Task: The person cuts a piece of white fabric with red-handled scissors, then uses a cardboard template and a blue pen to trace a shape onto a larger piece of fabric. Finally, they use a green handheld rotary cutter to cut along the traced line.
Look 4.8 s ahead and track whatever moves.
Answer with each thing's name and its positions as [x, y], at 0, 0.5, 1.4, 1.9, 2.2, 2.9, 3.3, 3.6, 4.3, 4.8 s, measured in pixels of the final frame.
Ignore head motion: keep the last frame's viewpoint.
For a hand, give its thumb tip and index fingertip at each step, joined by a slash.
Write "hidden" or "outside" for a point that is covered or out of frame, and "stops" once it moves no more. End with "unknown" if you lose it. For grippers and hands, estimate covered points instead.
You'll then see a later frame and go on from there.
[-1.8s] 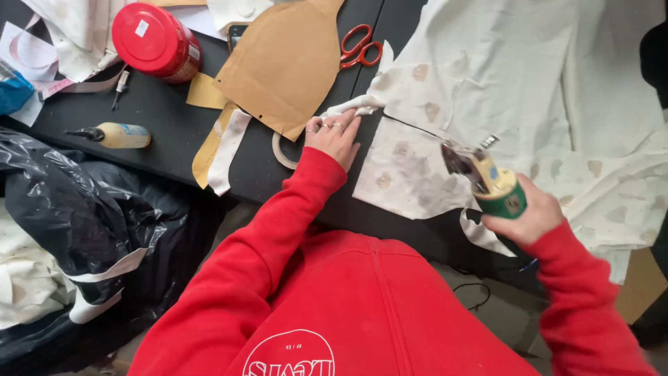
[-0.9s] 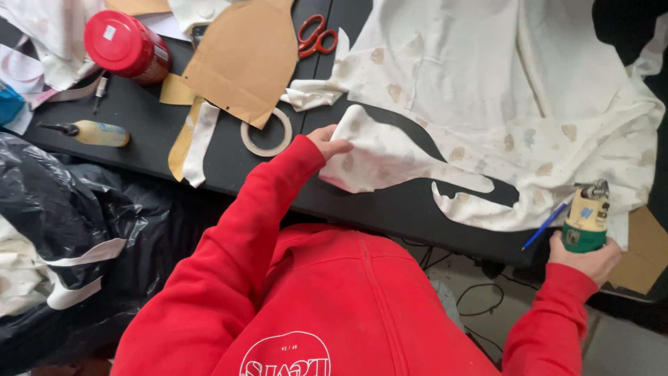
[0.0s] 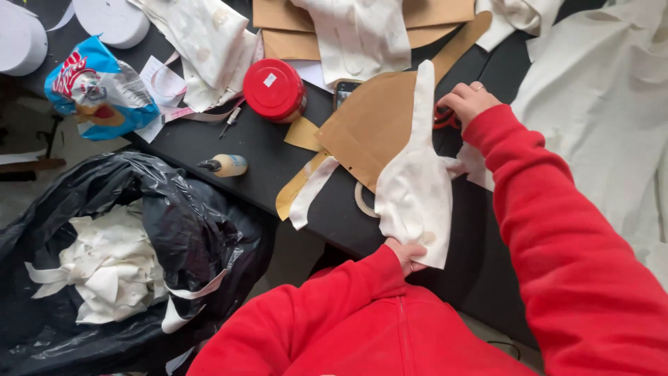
red-handled scissors: [444, 117] [430, 122] [474, 342] [467, 339] [464, 331] [453, 311] [444, 299] [448, 289] [447, 277] [449, 263]
paddle-shaped white fabric piece: [415, 193] [401, 189] [406, 197] [409, 200] [409, 199] [407, 202] [406, 201] [407, 203] [410, 208] [413, 208]
left hand: [423, 248]/[423, 231] [422, 245]/[423, 236] [434, 249]/[438, 240] [435, 250]/[438, 241] [433, 250]/[438, 241] [431, 253]/[437, 245] [428, 255]/[428, 246] [428, 259]/[426, 252] [422, 262]/[423, 253] [420, 262]/[424, 240]
right hand: [463, 117]/[441, 103] [458, 144]/[446, 119] [503, 367]/[455, 368] [490, 355]/[447, 363] [488, 349]/[444, 355] [470, 336]/[427, 332] [449, 315]/[417, 311] [464, 312]/[416, 299] [454, 288]/[421, 289] [460, 276]/[430, 284]

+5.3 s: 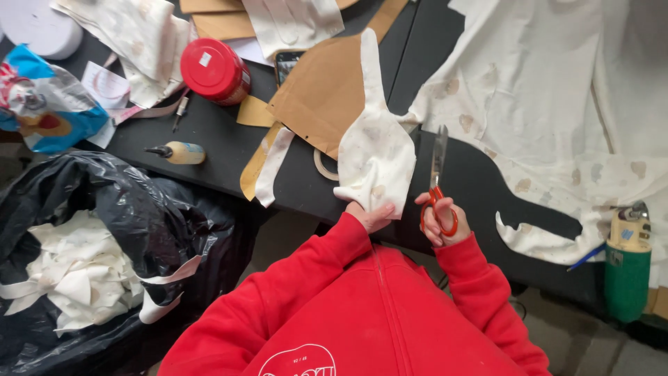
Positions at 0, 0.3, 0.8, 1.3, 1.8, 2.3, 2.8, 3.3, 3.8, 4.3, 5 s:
red-handled scissors: [436, 191] [494, 197] [524, 203] [507, 207] [523, 208] [474, 244] [444, 220] [400, 166] [438, 158] [480, 179] [470, 177]
paddle-shaped white fabric piece: [376, 157] [391, 129] outside outside outside hidden hidden hidden hidden hidden hidden
large white patterned fabric: [558, 110] [558, 110] [558, 110] [615, 67] [548, 75] stops
long white fabric offcut: hidden hidden hidden hidden [435, 144] [399, 169] [354, 184] [312, 226] [267, 226] [380, 202] [387, 203]
paddle-shaped cardboard template: [322, 92] [322, 92] [322, 92] [322, 92] [322, 92] [322, 92] [322, 92] [322, 92] [322, 92] [322, 92] [323, 67]
left hand: [391, 206]/[388, 188] [396, 147]/[386, 130] outside [455, 76]/[458, 50] [430, 165]/[428, 153] [382, 200]/[392, 196] [344, 221]/[346, 216] [279, 252]/[284, 248] [240, 245]/[244, 242] [404, 212]/[381, 207] [328, 123]/[312, 101]
right hand: [451, 198]/[418, 203] [512, 211]/[468, 206] [522, 208]/[494, 207] [488, 214]/[484, 217] [498, 216]/[496, 219] [484, 257]/[459, 256] [441, 233]/[435, 231] [401, 179]/[401, 184] [429, 182]/[427, 175] [470, 199]/[484, 180] [434, 221]/[437, 208]

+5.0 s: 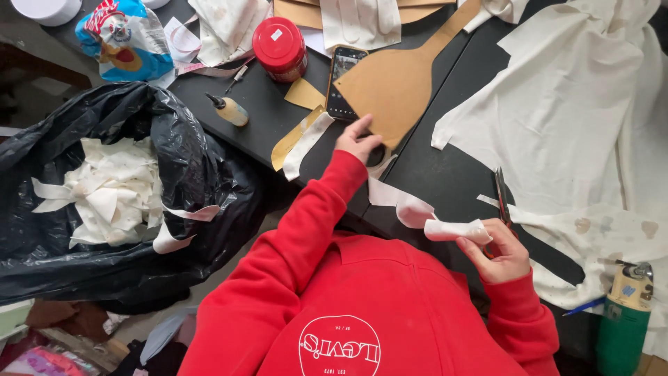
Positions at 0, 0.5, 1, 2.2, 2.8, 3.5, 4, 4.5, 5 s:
red-handled scissors: [504, 214] [504, 214] [504, 214] [499, 229] [505, 234] [444, 299] [409, 279] [409, 259] [404, 262]
long white fabric offcut: [423, 216] [443, 228] [462, 219] [448, 191] [454, 180] [425, 186] [434, 192] stops
paddle-shaped cardboard template: [388, 89] [443, 122] stops
left hand: [379, 137]/[368, 116] [462, 218]/[473, 182] [447, 222]/[444, 213] [432, 227]/[420, 209] [447, 205]/[462, 197] [403, 215]/[403, 217] [404, 225]/[402, 230] stops
right hand: [462, 242]/[468, 231] [459, 246]/[466, 234] [509, 239]/[514, 232] [490, 255]/[510, 246] [501, 260]/[509, 246] [456, 313]/[434, 318] [414, 295]/[393, 295] [402, 269]/[393, 268] [389, 278]/[391, 274]

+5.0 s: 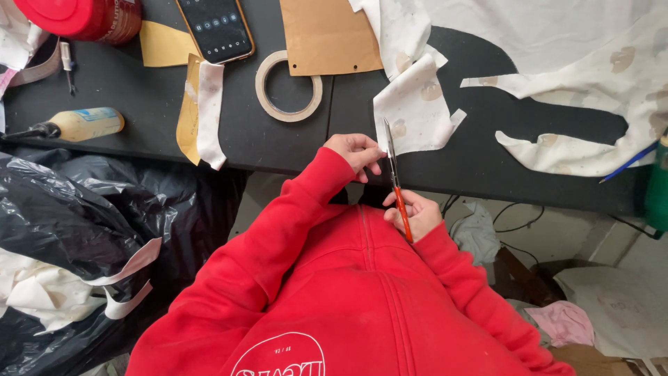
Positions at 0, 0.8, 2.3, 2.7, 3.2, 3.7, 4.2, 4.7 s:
red-handled scissors: [398, 188] [399, 179] [435, 204] [434, 213] [432, 197] [436, 192] stops
long white fabric offcut: [409, 73] [411, 76] [406, 76] [401, 80] [395, 81] [399, 81] [399, 84] [404, 84]
left hand: [380, 151]/[382, 154] [383, 157]/[384, 160] [377, 169]/[375, 172] [406, 146]/[409, 150] [406, 150]/[398, 138] [409, 153]/[408, 144] [412, 158]/[410, 147] [416, 163]/[413, 152]
right hand: [386, 212]/[388, 204] [386, 204]/[387, 194] [424, 227]/[421, 214] [430, 239]/[420, 225] [427, 218]/[417, 207] [420, 219]/[425, 204] [421, 218]/[421, 203] [420, 212]/[424, 201]

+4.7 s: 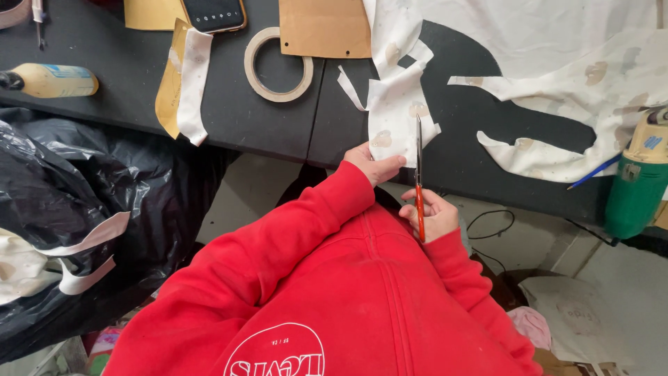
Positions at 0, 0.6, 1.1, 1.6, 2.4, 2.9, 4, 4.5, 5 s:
red-handled scissors: [420, 185] [422, 176] [423, 177] [423, 171] [409, 174] [412, 168] [392, 155] [388, 151] [431, 166]
long white fabric offcut: [397, 78] [399, 81] [400, 80] [398, 79] [395, 79] [396, 77] [392, 72] [394, 66] [388, 52]
small white fabric rectangle: hidden hidden hidden hidden hidden hidden [341, 157] [343, 155] [273, 140]
left hand: [402, 157]/[399, 147] [404, 163]/[402, 152] [403, 165]/[401, 151] [401, 165]/[400, 149] [368, 162]/[368, 156] [367, 158]/[369, 154] [366, 159]/[370, 151] [365, 158]/[366, 152] [297, 140]/[271, 132]
right hand: [402, 206]/[405, 196] [407, 191]/[406, 183] [409, 192]/[407, 186] [404, 187]/[406, 184] [416, 205]/[405, 188] [415, 203]/[414, 186] [395, 187]/[390, 168] [389, 185]/[389, 169] [436, 198]/[428, 183]

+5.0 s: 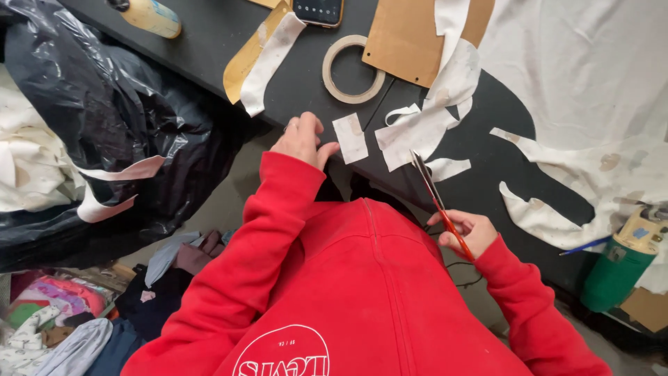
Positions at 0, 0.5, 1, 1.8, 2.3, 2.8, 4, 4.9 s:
red-handled scissors: [441, 210] [427, 203] [426, 211] [425, 196] [425, 201] [421, 189] [404, 173] [403, 173]
long white fabric offcut: [444, 99] [446, 99] [438, 106] [436, 106] [437, 106] [435, 104] [426, 100] [435, 93]
small white fabric rectangle: hidden hidden hidden hidden hidden [390, 157] [377, 156] [362, 156]
left hand: [335, 146]/[316, 131] [383, 148]/[369, 129] [395, 159]/[395, 146] [398, 165]/[398, 161] [399, 169]/[397, 165] [398, 171]/[398, 166] [380, 149]/[385, 151] [365, 147]/[371, 144]
right hand: [439, 239]/[433, 224] [420, 227]/[417, 214] [421, 238]/[416, 225] [417, 222]/[414, 207] [417, 230]/[416, 212] [410, 216]/[413, 203] [398, 198]/[395, 183] [407, 202]/[396, 185]

